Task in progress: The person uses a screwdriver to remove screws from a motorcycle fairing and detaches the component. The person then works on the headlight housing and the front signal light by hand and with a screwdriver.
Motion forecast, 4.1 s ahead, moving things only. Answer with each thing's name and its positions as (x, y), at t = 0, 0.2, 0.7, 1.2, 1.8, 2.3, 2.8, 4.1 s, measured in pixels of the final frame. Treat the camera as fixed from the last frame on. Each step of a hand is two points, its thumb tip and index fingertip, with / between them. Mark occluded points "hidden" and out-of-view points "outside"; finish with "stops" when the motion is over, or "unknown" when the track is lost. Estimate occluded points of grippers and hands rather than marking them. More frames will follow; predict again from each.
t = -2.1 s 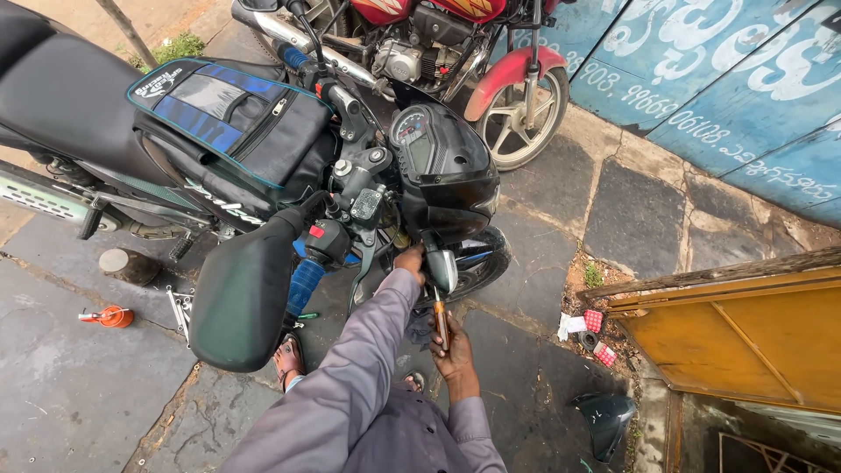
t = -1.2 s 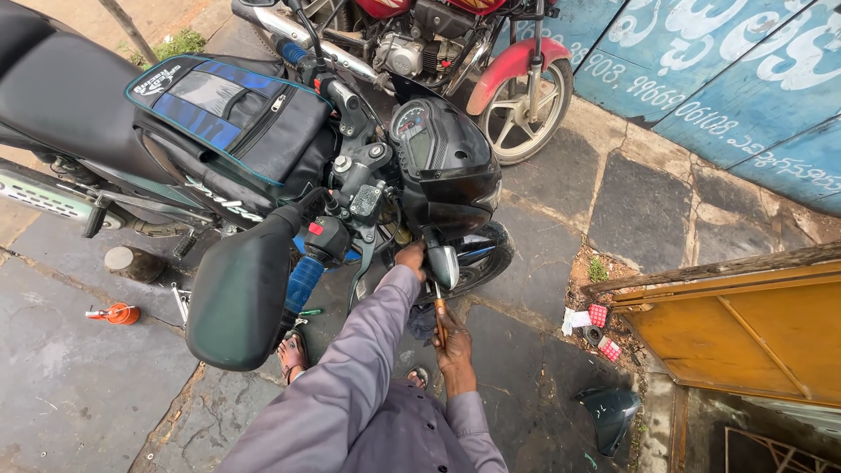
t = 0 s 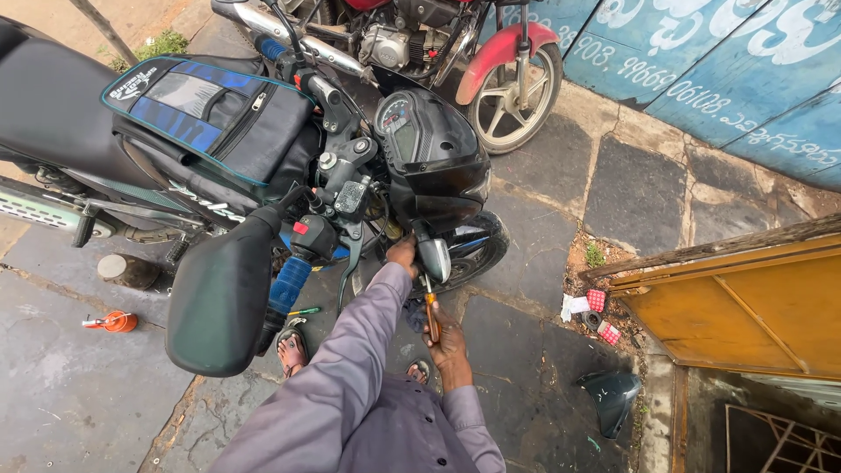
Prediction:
left hand: (422, 244)/(415, 230) (413, 232)/(416, 229) (416, 232)/(418, 227) (416, 228)/(418, 227) (418, 228)/(421, 227) (417, 229)/(419, 232) (419, 233)/(418, 232) (422, 224)/(424, 225)

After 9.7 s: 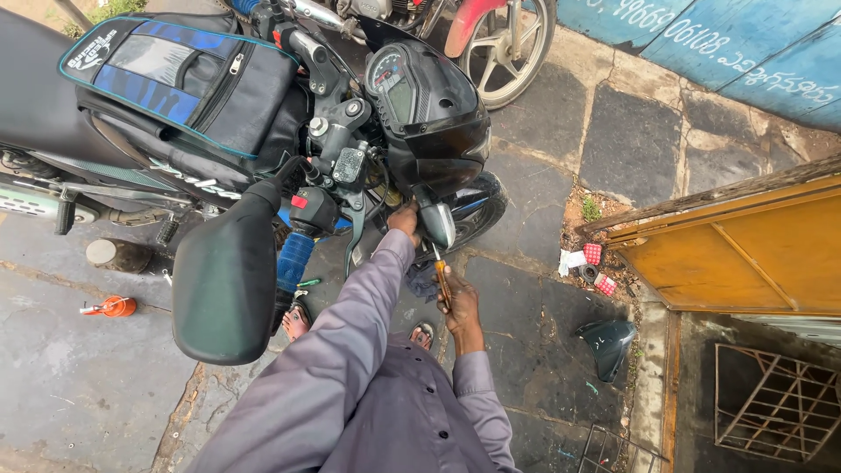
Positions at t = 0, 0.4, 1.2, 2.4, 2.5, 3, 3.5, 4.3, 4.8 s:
orange-handled screwdriver: (440, 272) (440, 273) (436, 268) (646, 422) (656, 415) (673, 411) (715, 356) outside (494, 403)
left hand: (416, 200)/(418, 197) (415, 202)/(418, 201) (422, 210)/(419, 204) (608, 370)/(611, 379) (630, 367)/(628, 377) (687, 398)/(678, 386) outside/(655, 455) (429, 453)/(425, 436) (387, 443)/(383, 430)
right hand: (448, 270)/(441, 268) (446, 272)/(440, 270) (430, 276)/(438, 266) (648, 408)/(627, 393) (660, 403)/(638, 386) (671, 399)/(666, 389) (715, 339)/(710, 333) (513, 472)/(515, 468) (490, 407)/(504, 392)

